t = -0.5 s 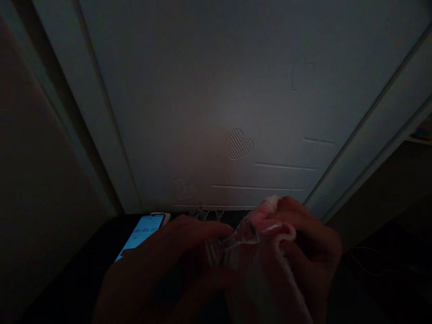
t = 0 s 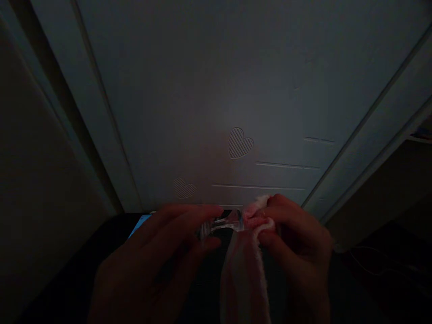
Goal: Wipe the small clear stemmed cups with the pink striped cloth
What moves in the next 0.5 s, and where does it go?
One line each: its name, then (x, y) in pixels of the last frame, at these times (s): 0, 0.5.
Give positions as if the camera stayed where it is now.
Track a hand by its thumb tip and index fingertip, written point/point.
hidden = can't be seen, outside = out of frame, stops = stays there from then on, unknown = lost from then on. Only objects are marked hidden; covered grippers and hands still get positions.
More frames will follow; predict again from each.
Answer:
left hand: (208, 235)/(220, 219) (205, 235)/(208, 221)

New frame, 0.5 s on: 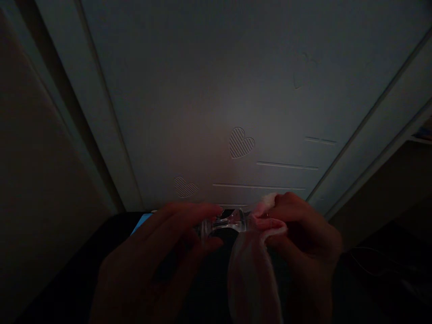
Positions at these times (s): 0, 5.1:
pink striped cloth: (255, 261) (252, 253)
left hand: (209, 235)/(213, 220) (225, 234)/(223, 203)

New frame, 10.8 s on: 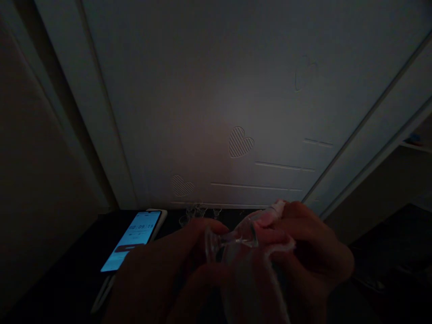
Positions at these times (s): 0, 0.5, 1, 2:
right hand: (265, 248)/(261, 237) (263, 247)/(259, 236) (266, 236)/(263, 230) (267, 247)/(264, 232)

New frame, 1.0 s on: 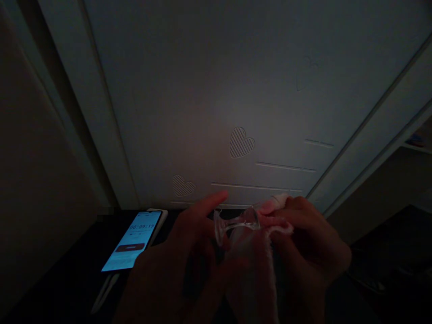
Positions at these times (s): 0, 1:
left hand: (239, 244)/(230, 200) (230, 240)/(229, 220)
right hand: (266, 230)/(263, 223) (267, 239)/(264, 224)

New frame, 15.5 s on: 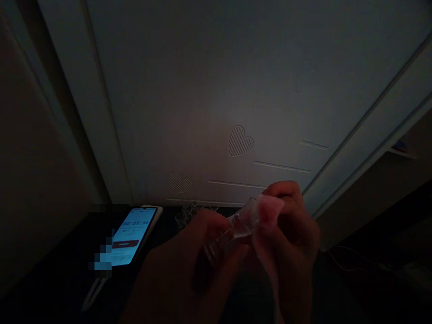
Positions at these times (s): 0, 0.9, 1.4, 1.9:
small clear stemmed cup: (234, 229) (238, 226) (229, 220) (226, 212)
pink striped cloth: (265, 234) (263, 233) (255, 237) (252, 238)
right hand: (257, 220)/(258, 228) (259, 221)/(257, 230) (252, 215)/(255, 222) (268, 211)/(264, 211)

